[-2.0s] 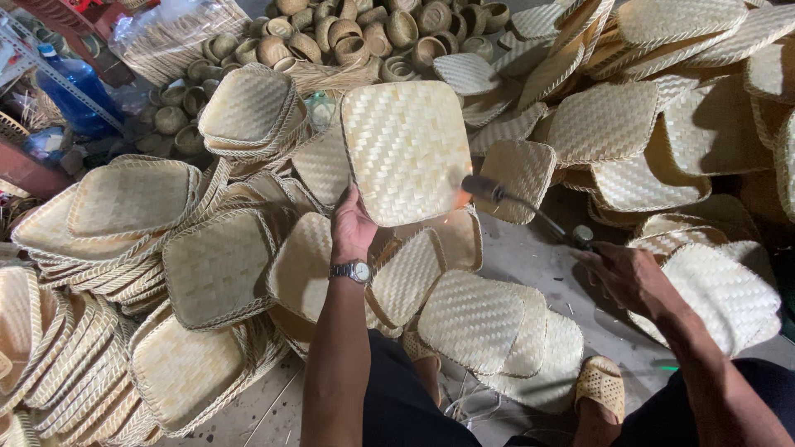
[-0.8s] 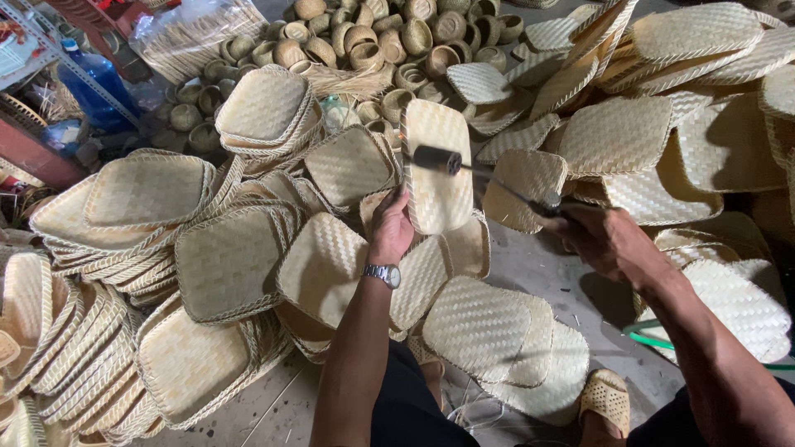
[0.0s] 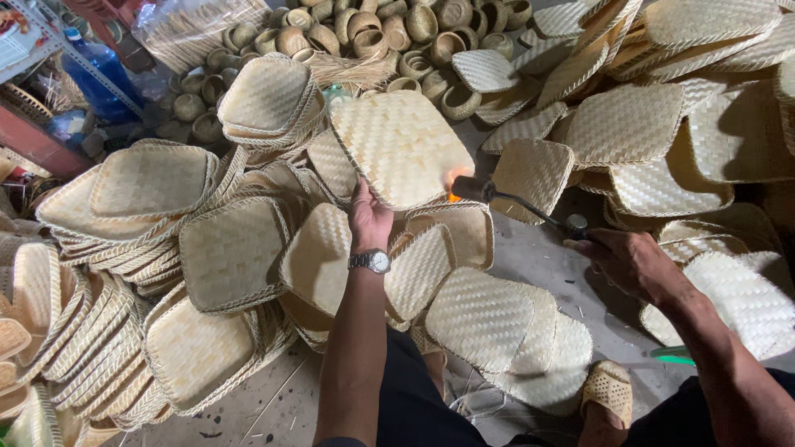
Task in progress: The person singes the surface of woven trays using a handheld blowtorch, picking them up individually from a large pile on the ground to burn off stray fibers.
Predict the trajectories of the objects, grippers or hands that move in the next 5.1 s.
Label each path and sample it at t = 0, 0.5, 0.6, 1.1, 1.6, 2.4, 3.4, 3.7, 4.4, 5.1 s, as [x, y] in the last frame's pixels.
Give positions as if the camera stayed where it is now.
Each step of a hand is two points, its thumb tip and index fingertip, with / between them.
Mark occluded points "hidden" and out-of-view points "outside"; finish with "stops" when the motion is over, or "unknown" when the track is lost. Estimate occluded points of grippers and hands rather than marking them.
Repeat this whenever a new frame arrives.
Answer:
handheld gas blowtorch: [528, 207] outside outside outside outside [684, 161] [584, 187] [594, 186] [594, 191] [564, 211]
square woven bamboo tray: [400, 147] [469, 92] [520, 25] [740, 40] stops
square woven bamboo tray: [478, 318] [478, 318] [478, 318] [478, 318] [478, 316] [515, 209] [447, 193] [441, 189] [425, 174] [430, 154]
left hand: [357, 178]/[366, 168] [406, 135]/[419, 119] [463, 76]/[472, 62] [563, 314]/[534, 287] [465, 338]/[452, 348] [474, 221]/[467, 218] [384, 185]/[388, 182] [372, 183]/[379, 180] [352, 182]/[363, 174] [364, 176]/[374, 167]
right hand: [582, 250]/[586, 246] [778, 217]/[755, 242] outside outside outside/[777, 256] [703, 239]/[698, 254] [654, 241]/[654, 253] [671, 240]/[674, 252] [664, 244]/[670, 261] [622, 253]/[623, 262]

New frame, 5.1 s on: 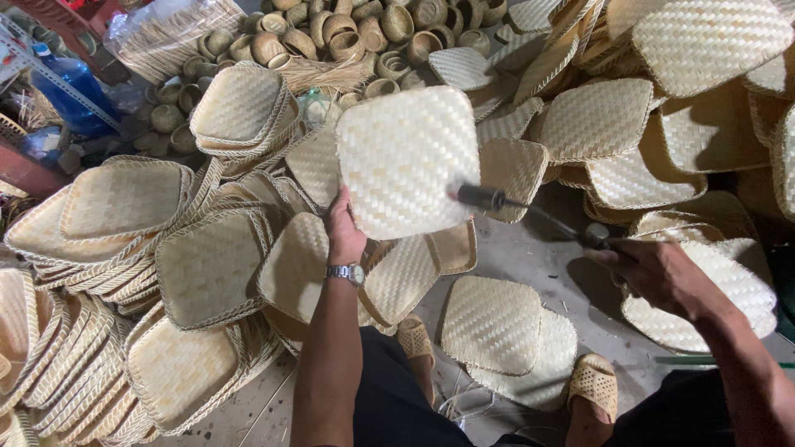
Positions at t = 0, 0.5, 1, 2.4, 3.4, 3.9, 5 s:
handheld gas blowtorch: [542, 215] [576, 166] [605, 158] [587, 161] [497, 254] [515, 239] [562, 208]
square woven bamboo tray: [409, 161] [423, 171] [417, 150] [501, 254] [419, 165] [394, 164] [401, 178]
left hand: [343, 185]/[353, 175] [355, 185]/[368, 174] [348, 186]/[366, 173] [430, 208]/[437, 204] [343, 190]/[358, 175] [326, 197]/[338, 182] [317, 194]/[337, 181]
right hand: [599, 256]/[601, 264] [612, 224]/[616, 244] [597, 243]/[602, 264] [606, 241]/[610, 249] [543, 297]/[540, 281] [559, 291]/[557, 282] [606, 250]/[608, 261]

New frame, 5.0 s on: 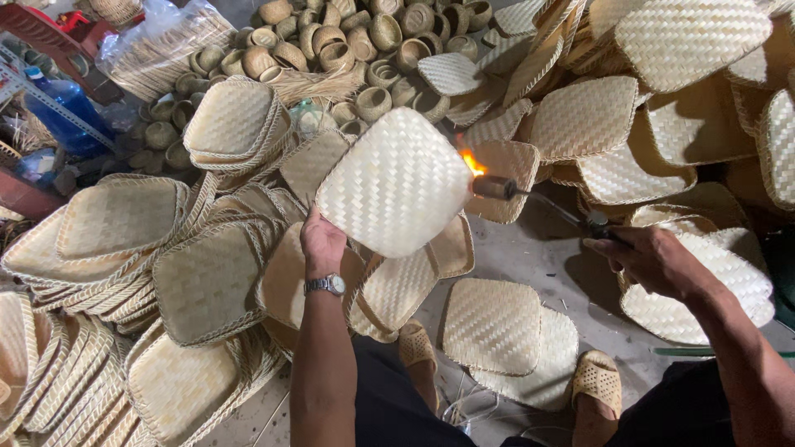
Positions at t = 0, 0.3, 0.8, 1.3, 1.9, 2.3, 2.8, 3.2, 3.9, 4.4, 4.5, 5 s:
handheld gas blowtorch: [553, 205] [550, 208] [535, 194] [530, 212] [553, 197] [523, 156] [562, 142] [581, 129] [545, 175] [510, 218] [520, 211] [529, 211]
square woven bamboo tray: [394, 183] [398, 189] [411, 202] [416, 188] [421, 177] [460, 181] [452, 180] [477, 210] [495, 289] [459, 234] [456, 229] [451, 219]
left hand: [311, 203]/[331, 188] [315, 197]/[330, 185] [335, 193]/[349, 186] [365, 193]/[371, 184] [451, 245]/[449, 241] [474, 262]/[470, 266] [488, 271]/[485, 272] [517, 290]/[515, 257] [440, 224]/[447, 219] [410, 212]/[407, 209] [409, 210]/[404, 202] [404, 211]/[397, 200]
right hand: [598, 245]/[600, 256] [596, 245]/[599, 260] [582, 241]/[589, 260] [586, 259]/[587, 268] [595, 248]/[596, 245] [559, 211]/[565, 210] [544, 226]/[553, 237] [550, 228]/[558, 225] [558, 260]/[565, 249] [553, 265]/[553, 262] [549, 266]/[552, 260] [559, 261]/[569, 264]

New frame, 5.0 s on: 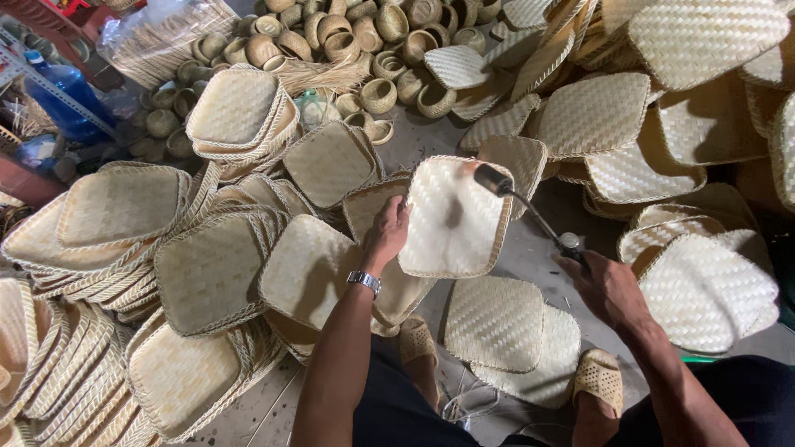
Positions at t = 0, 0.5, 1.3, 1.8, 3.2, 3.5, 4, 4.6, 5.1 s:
handheld gas blowtorch: [534, 211] [550, 205] [505, 242] [538, 228] [516, 205] [662, 138] outside outside outside
square woven bamboo tray: [455, 217] [452, 203] [416, 159] [410, 160] [448, 193] [470, 204] [648, 8] [568, 50] [568, 50]
left hand: [408, 208]/[400, 197] [401, 204]/[397, 196] [368, 190]/[364, 182] [360, 189]/[356, 181] [387, 200]/[380, 190] [407, 221]/[404, 208] [564, 91]/[538, 92] [464, 333]/[439, 342] [461, 334]/[451, 353]
right hand: [564, 261]/[574, 265] [571, 254]/[577, 263] [541, 277]/[545, 273] [572, 267]/[584, 270] [569, 250]/[570, 257] [680, 212]/[675, 220] outside outside/[793, 236] [780, 211]/[762, 240]

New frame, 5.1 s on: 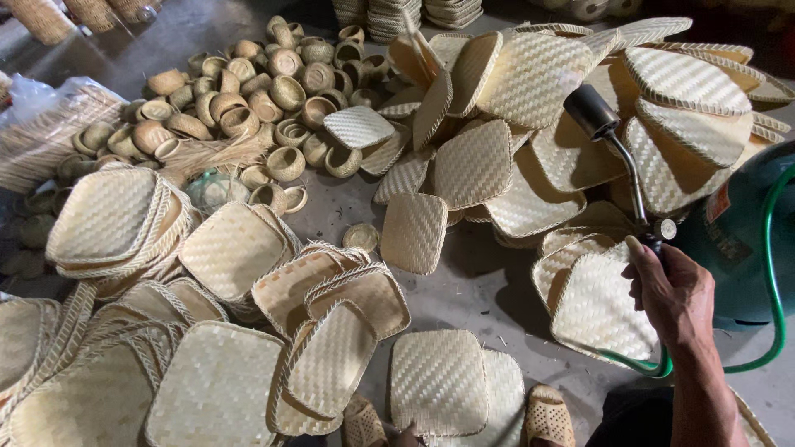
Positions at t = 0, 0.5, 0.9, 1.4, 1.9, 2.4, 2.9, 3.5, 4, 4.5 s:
handheld gas blowtorch: [629, 164] [619, 171] [589, 183] [480, 241] [456, 246] [458, 257] [464, 272] [437, 270] [429, 261] [446, 254]
square woven bamboo tray: [439, 381] [439, 374] [459, 367] [353, 278] [318, 279] [302, 261] [291, 249] [296, 242] [303, 247] [298, 256]
left hand: [404, 388]/[398, 409] [402, 393]/[407, 413] [419, 361]/[420, 360] [307, 261]/[312, 249] [237, 271]/[251, 262] [212, 278]/[221, 261] [201, 279]/[212, 263] [216, 274]/[218, 257] [226, 269]/[236, 253] [226, 269]/[242, 252]
right hand: [634, 242]/[629, 267] [624, 249]/[622, 272] [604, 254]/[606, 278] [531, 281]/[547, 305] [507, 290]/[523, 304] [506, 295]/[532, 316] [506, 306]/[520, 322] [482, 315]/[490, 322] [475, 310]/[481, 317] [485, 301]/[489, 303]

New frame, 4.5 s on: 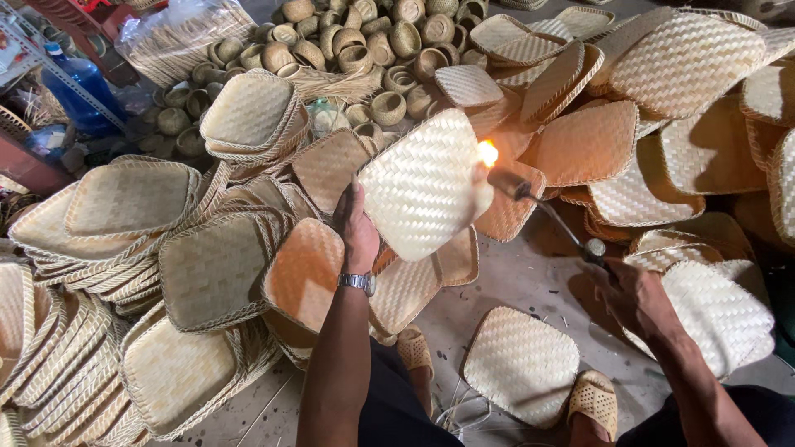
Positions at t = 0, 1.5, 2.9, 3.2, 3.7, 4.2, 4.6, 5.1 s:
handheld gas blowtorch: [555, 219] [527, 174] [584, 152] [598, 147] [574, 182] [535, 225] [545, 219] [560, 220]
square woven bamboo tray: [424, 184] [450, 183] [457, 189] [482, 209] [503, 285] [457, 230] [458, 222] [448, 206]
left hand: [353, 185]/[365, 175] [481, 268]/[478, 263] [499, 278]/[495, 276] [526, 298]/[529, 278] [446, 217]/[447, 213] [411, 208]/[411, 205] [404, 204]/[405, 193] [390, 198]/[390, 193]
right hand: [589, 270]/[588, 276] [561, 229]/[569, 233] [551, 235]/[561, 250] [552, 241]/[561, 242] [576, 271]/[586, 262] [573, 278]/[574, 278] [572, 276]/[574, 271] [586, 276]/[584, 274]

